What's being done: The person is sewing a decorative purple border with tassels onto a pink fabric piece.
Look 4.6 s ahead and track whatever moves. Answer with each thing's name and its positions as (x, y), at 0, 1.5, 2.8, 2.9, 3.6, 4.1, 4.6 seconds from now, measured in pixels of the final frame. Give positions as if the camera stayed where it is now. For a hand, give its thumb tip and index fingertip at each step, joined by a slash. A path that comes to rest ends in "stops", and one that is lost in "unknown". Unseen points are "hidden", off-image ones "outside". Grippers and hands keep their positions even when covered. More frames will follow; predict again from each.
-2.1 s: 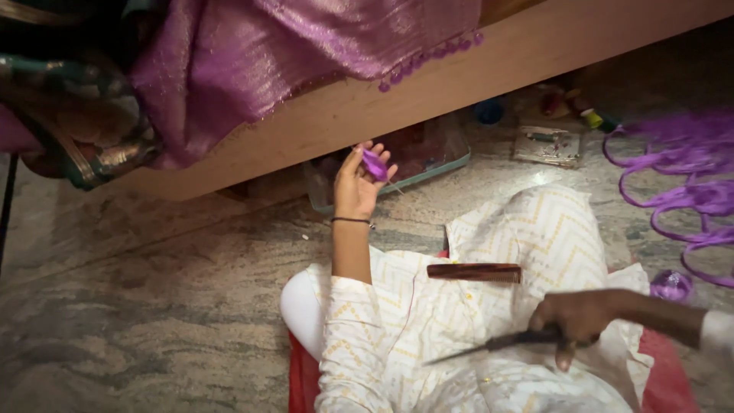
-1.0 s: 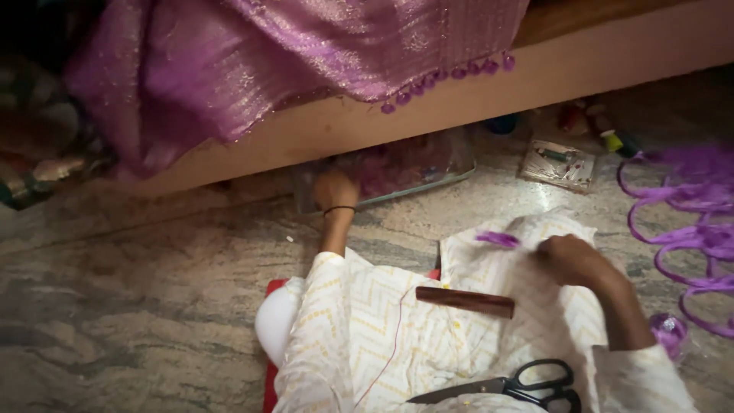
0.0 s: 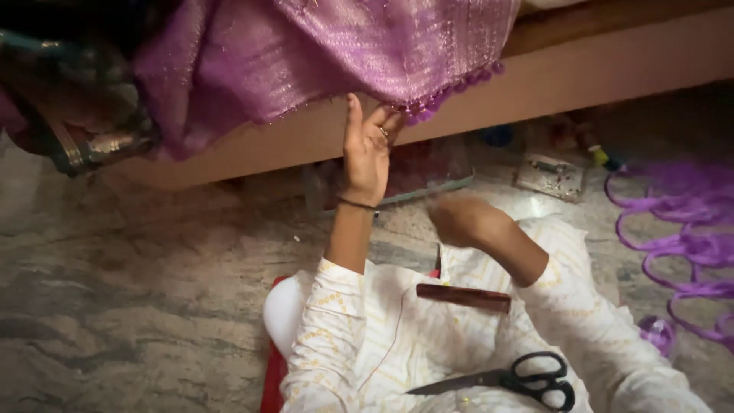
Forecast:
pink fabric with tassel border: (327, 55) (328, 44) (341, 38) (346, 34) (355, 36) (355, 39) (352, 43)
left hand: (349, 101)/(404, 103) (400, 101)/(399, 97) (409, 97)/(409, 90) (406, 95)/(405, 88) (423, 90)/(431, 84) (435, 101)/(438, 90) (437, 99)/(434, 85)
right hand: (444, 220)/(437, 213) (480, 77)/(478, 67) (500, 42)/(509, 33) (510, 46)/(514, 44) (545, 35)/(544, 27) (541, 29)/(536, 28) (536, 38)/(534, 39)

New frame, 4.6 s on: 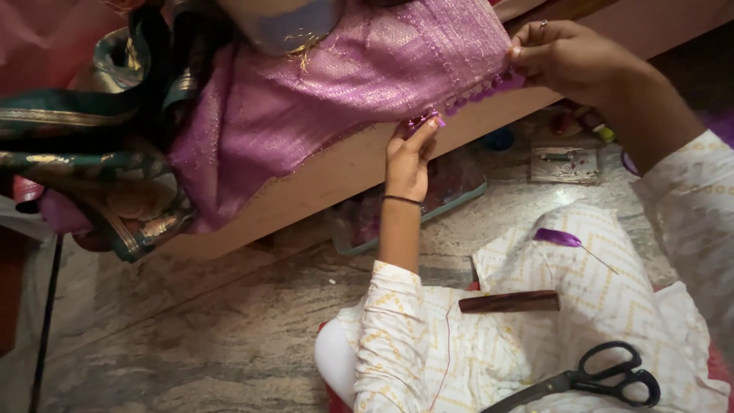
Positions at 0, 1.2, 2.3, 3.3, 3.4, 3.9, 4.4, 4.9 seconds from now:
black scissors: (571, 381) (605, 316) (576, 173) (603, 271) (595, 344) outside (547, 385) (547, 385)
pink fabric with tassel border: (344, 94) (320, 118) (337, 134) (332, 103) (334, 105) (327, 112) (326, 116) (332, 113)
left hand: (433, 125)/(427, 113) (425, 144)/(420, 136) (428, 158)/(425, 153) (429, 142)/(427, 139) (432, 143)/(429, 139) (420, 147)/(418, 146) (405, 147)/(406, 139) (407, 149)/(409, 142)
right hand: (511, 51)/(510, 53) (613, 319)/(604, 303) (601, 184)/(588, 134) (602, 276)/(581, 252) (599, 328)/(583, 307) outside/(596, 408) (588, 377)/(556, 356) (486, 266)/(479, 253)

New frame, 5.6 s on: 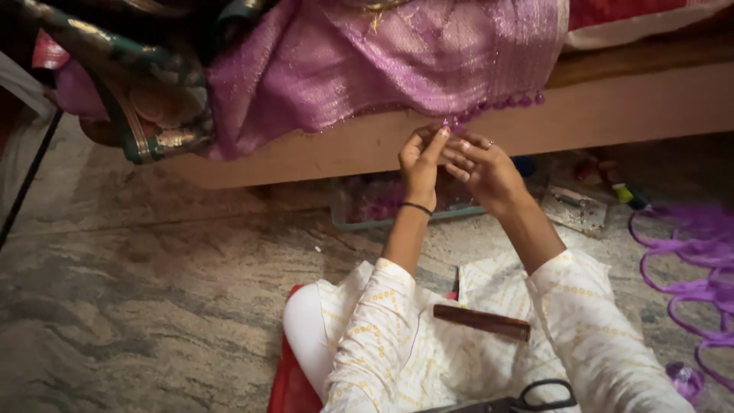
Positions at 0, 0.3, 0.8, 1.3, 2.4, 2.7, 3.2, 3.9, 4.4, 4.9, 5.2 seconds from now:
pink fabric with tassel border: (384, 67) (381, 63) (379, 60) (381, 61) (384, 63) (388, 64) (406, 60) (407, 62) (403, 63) (395, 58) (395, 56)
left hand: (442, 132)/(441, 128) (438, 126)/(437, 122) (440, 124)/(440, 123) (440, 119)/(443, 114) (439, 109)/(446, 105) (446, 94)/(457, 89) (464, 95)/(477, 95) (490, 117)/(501, 108) (497, 120)/(505, 117) (487, 112)/(490, 108) (481, 115)/(486, 110)
right hand: (463, 147)/(457, 136) (461, 121)/(452, 117) (459, 126)/(456, 121) (461, 126)/(455, 125) (552, 90)/(559, 92) (587, 76)/(590, 83) (605, 75)/(602, 75) (606, 78)/(602, 87) (599, 78)/(596, 83) (586, 81)/(584, 90) (585, 81)/(584, 88)

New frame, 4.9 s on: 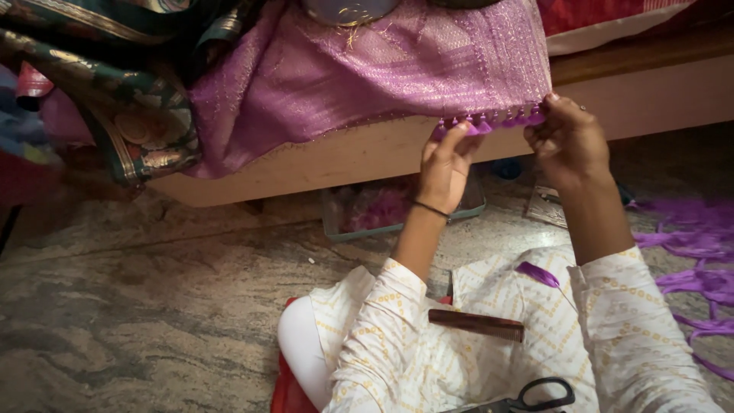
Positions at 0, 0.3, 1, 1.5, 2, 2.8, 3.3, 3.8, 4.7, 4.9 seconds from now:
brown comb: (476, 325) (476, 325) (476, 325) (476, 325) (476, 325) (476, 325) (476, 325) (476, 325) (467, 314) (507, 283)
purple thread tassel with needle: (538, 274) (538, 274) (538, 274) (538, 274) (538, 274) (538, 274) (498, 287) (462, 300) (439, 294) (460, 291)
pink fabric with tassel border: (367, 78) (366, 77) (369, 77) (366, 78) (370, 79) (354, 90) stops
left hand: (461, 128)/(464, 124) (455, 132)/(460, 126) (437, 129)/(460, 114) (418, 136)/(459, 128) (446, 130)/(471, 118) (456, 236)/(470, 227) (501, 297)/(509, 282) (464, 285)/(469, 280) (434, 283)/(442, 279) (443, 277)/(452, 274)
right hand: (555, 94)/(555, 103) (555, 94)/(554, 101) (558, 96)/(557, 103) (555, 97)/(552, 101) (558, 100)/(556, 105) (573, 321)/(581, 313) (510, 292)/(516, 289) (485, 299)/(485, 291) (478, 322)/(475, 318) (508, 304)/(506, 301)

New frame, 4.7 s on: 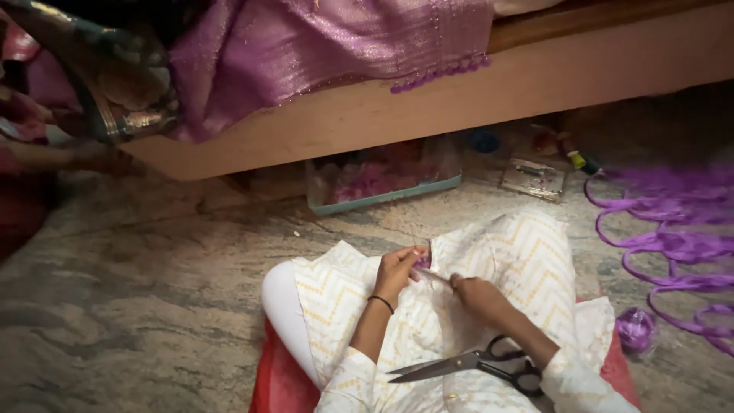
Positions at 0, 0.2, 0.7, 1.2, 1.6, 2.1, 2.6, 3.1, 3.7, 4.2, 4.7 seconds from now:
brown comb: (450, 283) (487, 251) (598, 304) (582, 277) (598, 251) (586, 265) (648, 253) (584, 264) (562, 239) (485, 315) (485, 315)
purple thread tassel with needle: (421, 263) (441, 258) (587, 212) (560, 252) (553, 251) (558, 257) (618, 238) (576, 239) (520, 227) (459, 204) (442, 200)
pink fabric with tassel border: (321, 48) (321, 48) (321, 48) (321, 48) (321, 48) (321, 48) (321, 48) (321, 48) (321, 48) (321, 48) (369, 79)
left hand: (417, 253)/(425, 249) (425, 247)/(434, 244) (564, 207)/(574, 207) (523, 266)/(534, 267) (517, 264)/(525, 267) (520, 269)/(528, 271) (596, 227)/(605, 223) (530, 253)/(537, 252) (487, 232)/(492, 230) (450, 198)/(452, 192) (419, 136)/(423, 130)
right hand: (460, 291)/(458, 288) (488, 271)/(487, 270) (592, 307)/(583, 306) (572, 291)/(569, 288) (583, 268)/(588, 268) (573, 281)/(577, 288) (626, 269)/(620, 271) (563, 287)/(567, 283) (552, 257)/(545, 261) (461, 196)/(461, 186) (458, 173)/(457, 172)

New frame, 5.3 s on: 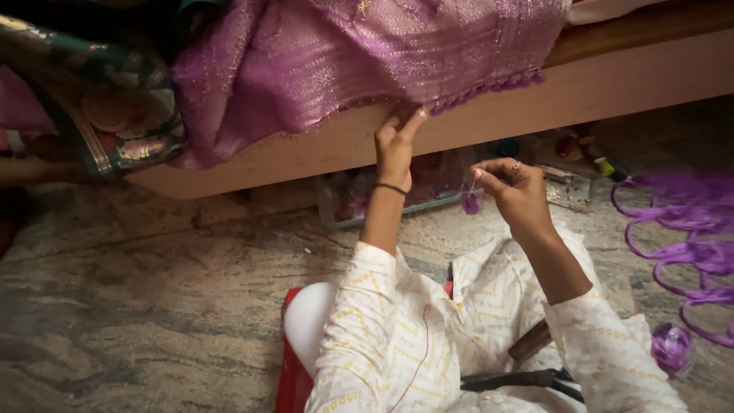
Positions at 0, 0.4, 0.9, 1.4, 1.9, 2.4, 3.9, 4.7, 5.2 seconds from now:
purple thread tassel with needle: (470, 202) (444, 165) (446, 150) (447, 135) (441, 155) (432, 158) (426, 139) (417, 138) (411, 137)
pink fabric with tassel border: (361, 62) (365, 58) (359, 59) (354, 65) (357, 73) (356, 69) (358, 52) (352, 49) (346, 54)
left hand: (423, 112)/(425, 111) (435, 117)/(433, 117) (434, 117)/(434, 118) (432, 119)/(432, 120) (436, 122)/(435, 123) (434, 120)/(433, 120) (422, 108)/(439, 104) (417, 102)/(431, 106) (411, 108)/(425, 92)
right hand: (477, 172)/(475, 169) (447, 126)/(444, 110) (445, 116)/(440, 113) (445, 113)/(439, 112) (440, 119)/(436, 118) (439, 114)/(444, 109) (440, 82)/(433, 77) (426, 74)/(423, 75) (424, 71)/(415, 71)

